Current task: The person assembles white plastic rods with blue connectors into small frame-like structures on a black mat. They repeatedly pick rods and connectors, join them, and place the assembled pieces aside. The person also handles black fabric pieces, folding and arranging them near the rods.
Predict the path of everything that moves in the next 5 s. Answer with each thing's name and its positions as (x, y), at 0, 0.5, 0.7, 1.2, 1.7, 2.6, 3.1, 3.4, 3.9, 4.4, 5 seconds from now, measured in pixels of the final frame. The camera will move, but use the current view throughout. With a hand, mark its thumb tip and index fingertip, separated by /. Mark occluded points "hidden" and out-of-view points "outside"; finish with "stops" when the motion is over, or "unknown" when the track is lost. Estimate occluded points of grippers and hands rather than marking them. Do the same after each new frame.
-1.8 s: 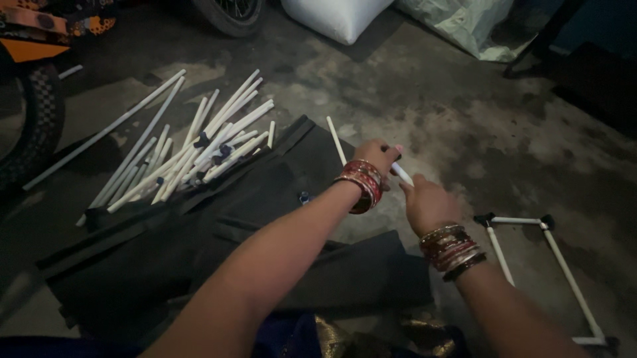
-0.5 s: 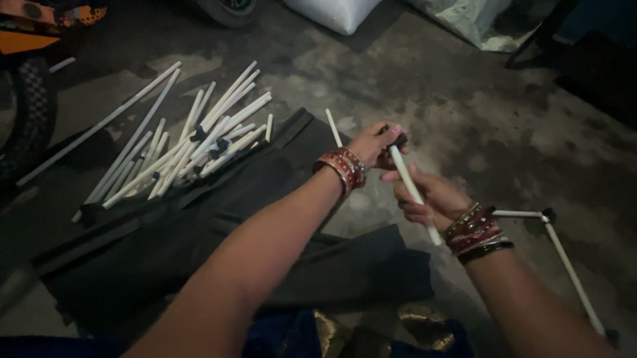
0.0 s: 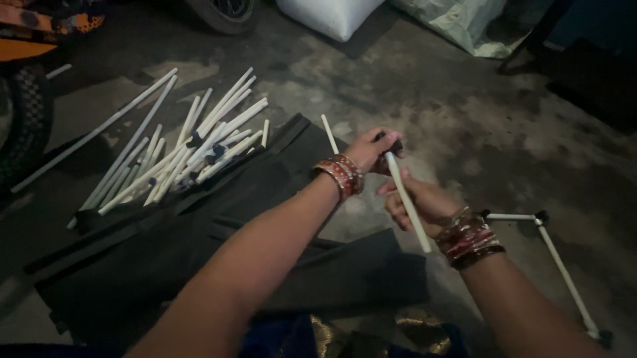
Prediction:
white plastic rod: (408, 202) (418, 180) (395, 194) (365, 209) (330, 197) (353, 144) hidden hidden hidden hidden hidden
long white plastic rod: (566, 277) (566, 277) (566, 277) (566, 277) (566, 277) (566, 277) (566, 277) (566, 277) (566, 277) (597, 249) (457, 173)
long white plastic rod: (497, 256) (497, 256) (497, 256) (497, 256) (497, 256) (497, 256) (497, 256) (497, 256) (508, 262) (507, 248) (561, 123)
short white plastic rod: (512, 217) (512, 217) (512, 217) (512, 217) (512, 217) (512, 217) (512, 217) (512, 217) (512, 217) (508, 199) (456, 38)
short white plastic rod: (581, 334) (581, 334) (581, 334) (581, 334) (581, 334) (581, 334) (581, 334) (581, 334) (581, 334) (562, 319) (513, 247)
dark plastic connector: (389, 143) (361, 131) (332, 147) hidden hidden hidden hidden hidden hidden hidden hidden
dark plastic connector: (603, 338) (603, 338) (603, 338) (603, 338) (603, 338) (603, 338) (603, 338) (603, 338) (603, 338) (585, 321) (437, 230)
dark plastic connector: (541, 217) (541, 217) (541, 217) (541, 217) (541, 217) (541, 217) (541, 217) (541, 217) (541, 217) (529, 206) (397, 70)
dark plastic connector: (483, 216) (483, 216) (483, 216) (483, 216) (483, 216) (483, 216) (483, 216) (483, 216) (483, 216) (486, 190) (531, 15)
left hand: (395, 132)/(401, 137) (373, 132)/(366, 137) (343, 149)/(333, 148) (295, 194)/(305, 188) (239, 143)/(246, 134) (345, 163)/(349, 141) (225, 137)/(225, 135) (243, 144)/(241, 135) (377, 176)/(387, 163) (393, 180)/(399, 171) (390, 91)/(391, 58)
right hand: (404, 169)/(383, 196) (405, 171)/(413, 182) (387, 193)/(386, 202) (357, 203)/(356, 197) (324, 187)/(321, 185) (388, 149)/(361, 151) (377, 156)/(362, 158) (395, 165)/(385, 166) (478, 244)/(488, 238) (496, 252)/(506, 248) (544, 130)/(526, 142)

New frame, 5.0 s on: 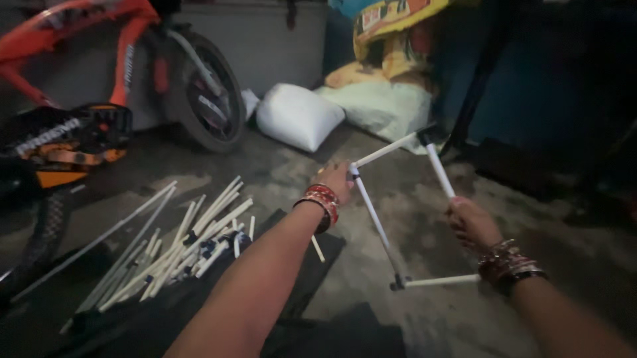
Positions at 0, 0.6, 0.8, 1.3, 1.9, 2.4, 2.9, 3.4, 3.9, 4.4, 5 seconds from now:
long white plastic rod: (376, 225) hidden hidden hidden (347, 168) (364, 184) (388, 195) (413, 206) (441, 219) (422, 206) (401, 192)
long white plastic rod: (451, 197) (404, 251) (429, 272) (408, 259) (364, 238) (359, 242) (368, 267) (303, 300) (327, 306) stops
short white plastic rod: (386, 150) (418, 178) (428, 169) (402, 163) (421, 176) (417, 245) (428, 291) (345, 310) (387, 285) (366, 281) (366, 281)
short white plastic rod: (443, 281) (337, 280) (349, 286) (346, 264) (309, 236) (337, 207) (365, 180) (328, 189) (289, 232) (274, 266) (274, 266)
dark plastic connector: (398, 283) (356, 285) (369, 296) (369, 277) (342, 213) (325, 173) (390, 174) (426, 159) (385, 192) (377, 194) (345, 212)
dark plastic connector: (352, 172) (384, 153) (408, 152) (372, 138) (405, 153) hidden hidden hidden (501, 249) (429, 242) (357, 235)
dark plastic connector: (425, 136) (446, 204) (443, 209) (436, 220) (428, 233) (408, 260) (398, 303) (387, 314) (379, 322) (371, 309) (371, 309)
left hand: (349, 186)/(347, 165) (398, 160)/(398, 148) (417, 165)/(419, 156) (380, 146)/(380, 135) (301, 174)/(299, 156) (331, 180)/(320, 166) (374, 185)/(369, 177) (331, 189)/(333, 191) (291, 235)/(289, 232) (378, 204)/(377, 181) (357, 218)/(354, 212)
right hand: (457, 203)/(450, 213) (460, 176)/(460, 169) (427, 172)/(419, 181) (405, 172)/(408, 175) (420, 159)/(408, 171) (404, 174)/(417, 158) (382, 176)/(383, 186) (424, 158)/(422, 178) (387, 202)/(392, 206) (386, 209)/(389, 214) (437, 162)/(430, 165)

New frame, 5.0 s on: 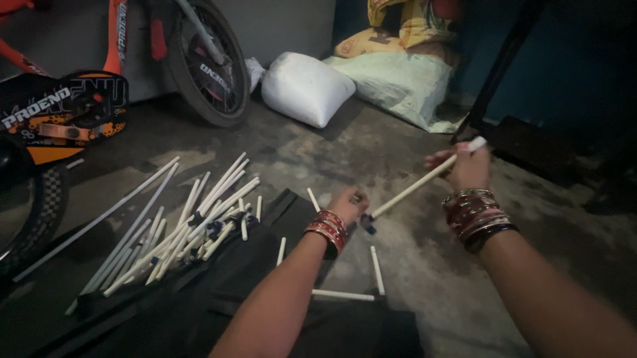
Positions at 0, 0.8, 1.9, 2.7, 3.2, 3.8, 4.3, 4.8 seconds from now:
long white plastic rod: (423, 181) (411, 213) (386, 192) (205, 223) (218, 223) (241, 229) stops
long white plastic rod: (330, 293) (330, 293) (330, 293) (330, 293) (330, 293) (330, 293) (328, 287) (358, 255)
short white plastic rod: (377, 271) (377, 271) (377, 271) (377, 271) (377, 271) (377, 271) (377, 271) (414, 232)
dark plastic connector: (368, 223) (357, 191) (359, 204) hidden hidden hidden hidden hidden
dark plastic connector: (382, 300) (382, 300) (382, 300) (382, 300) (382, 300) (382, 300) (380, 298) (413, 267)
dark plastic connector: hidden hidden hidden (275, 283) (275, 283) (275, 283) (275, 283) (301, 241)
left hand: (368, 204)/(364, 197) (362, 192)/(364, 188) (364, 212)/(356, 191) (213, 223)/(204, 214) (229, 238)/(220, 204) (310, 290)/(310, 272) (338, 291)/(344, 286) (382, 262)/(376, 262)
right hand: (463, 145)/(455, 149) (426, 169)/(433, 171) (395, 180)/(387, 189) (373, 215)/(371, 219) (375, 223)/(371, 227) (388, 272)/(387, 283) (388, 278)/(387, 285) (413, 246)/(412, 259)

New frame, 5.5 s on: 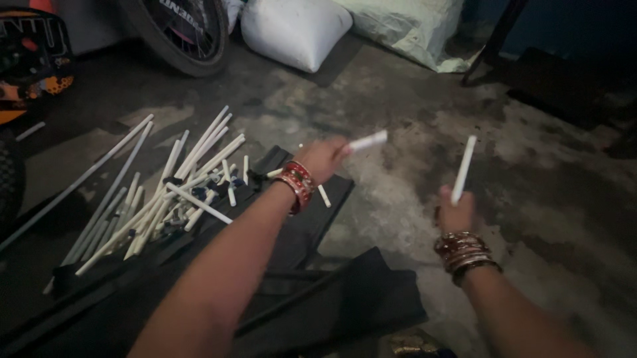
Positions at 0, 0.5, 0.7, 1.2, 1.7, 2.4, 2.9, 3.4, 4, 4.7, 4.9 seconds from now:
long white plastic rod: (328, 155) (339, 166) (356, 171) (337, 197) (340, 200) (315, 196) (342, 201) (350, 201) (341, 193) (331, 193) (332, 201)
short white plastic rod: (464, 170) (416, 191) (442, 186) (426, 168) (425, 172) (421, 174) (386, 191) (385, 179) (378, 210) (375, 198) (376, 200)
short white plastic rod: hidden (411, 181) (433, 181) (413, 163) (414, 167) (408, 170) (347, 180) (367, 209) hidden hidden hidden
dark plastic connector: (445, 212) hidden hidden hidden hidden hidden hidden hidden hidden (403, 211) (403, 211)
dark plastic connector: (348, 217) (390, 220) (406, 218) (403, 209) (406, 214) (409, 216) (390, 237) (393, 209) (388, 240) (395, 218) (394, 216)
left hand: (348, 148)/(343, 149) (325, 147)/(333, 146) (338, 149)/(314, 134) (364, 202)/(365, 203) (363, 206)/(359, 205) (343, 183)/(343, 185) (367, 211)/(366, 202) (364, 212)/(352, 218) (358, 196)/(372, 192) (349, 197)/(356, 193) (351, 205)/(351, 200)
right hand: (444, 186)/(450, 198) (397, 195)/(392, 205) (409, 199)/(402, 205) (399, 197)/(407, 193) (404, 202)/(408, 197) (406, 206)/(411, 199) (383, 216)/(373, 221) (385, 218)/(386, 209) (378, 235)/(373, 227) (409, 194)/(401, 205) (411, 190)/(402, 203)

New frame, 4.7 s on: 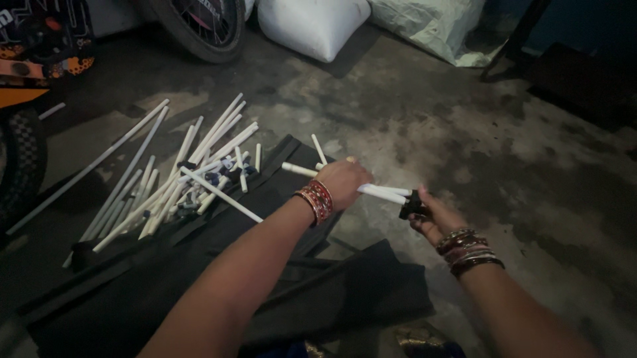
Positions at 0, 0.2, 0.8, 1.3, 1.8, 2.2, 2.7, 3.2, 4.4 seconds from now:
long white plastic rod: (344, 183) (345, 191) (363, 185) (368, 195) (387, 191) (364, 192) (368, 195) (355, 191) (347, 192)
short white plastic rod: (388, 190) (389, 192) (390, 195) (407, 191) (404, 193) (394, 195) (381, 206) hidden (379, 202)
dark plastic connector: (418, 203) (418, 203) (425, 201) (425, 210) (421, 202) (418, 196) (406, 205) (406, 192) (406, 210)
dark plastic connector: (407, 211) (406, 209) (410, 207) (413, 213) (400, 215) (389, 217) stops
left hand: (362, 188)/(368, 185) (362, 196)/(362, 192) (366, 198)/(364, 196) (390, 201)/(390, 196) (404, 201)/(393, 202) (390, 199)/(382, 199) (381, 209)/(375, 211) (379, 204)/(376, 201) (363, 204)/(367, 201)
right hand: (422, 188)/(413, 199) (424, 184)/(414, 197) (429, 183)/(418, 192) (435, 187)/(421, 196) (427, 171)/(419, 193) (427, 178)/(413, 184) (406, 198)/(398, 195) (411, 184)/(401, 196) (401, 192)/(389, 203)

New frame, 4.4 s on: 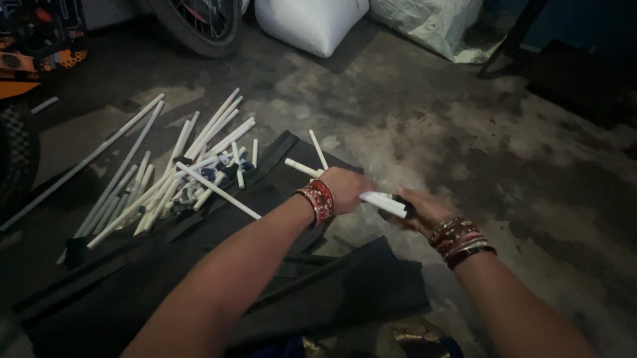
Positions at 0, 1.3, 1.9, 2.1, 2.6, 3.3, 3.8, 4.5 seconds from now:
long white plastic rod: (346, 187) (348, 192) (349, 194) (357, 194) (327, 205) (334, 188) (294, 162) (203, 170)
short white plastic rod: (378, 197) (363, 200) (364, 204) (365, 205) hidden hidden hidden hidden
dark plastic connector: (405, 206) (403, 192) (406, 210) (422, 195) (411, 222) (357, 205) hidden hidden
left hand: (362, 199)/(366, 196) (372, 201)/(370, 214) (375, 206)/(371, 202) (371, 206)/(370, 211) (350, 201)/(345, 197) (343, 192)/(341, 187) (297, 169)/(297, 156) (218, 177)/(207, 147)
right hand: (400, 187)/(388, 199) (388, 202)/(391, 188) (397, 194)/(394, 201) (412, 202)/(415, 193) (407, 209)/(411, 207) (360, 188)/(356, 192) (323, 151)/(313, 162) (315, 194)/(314, 195)

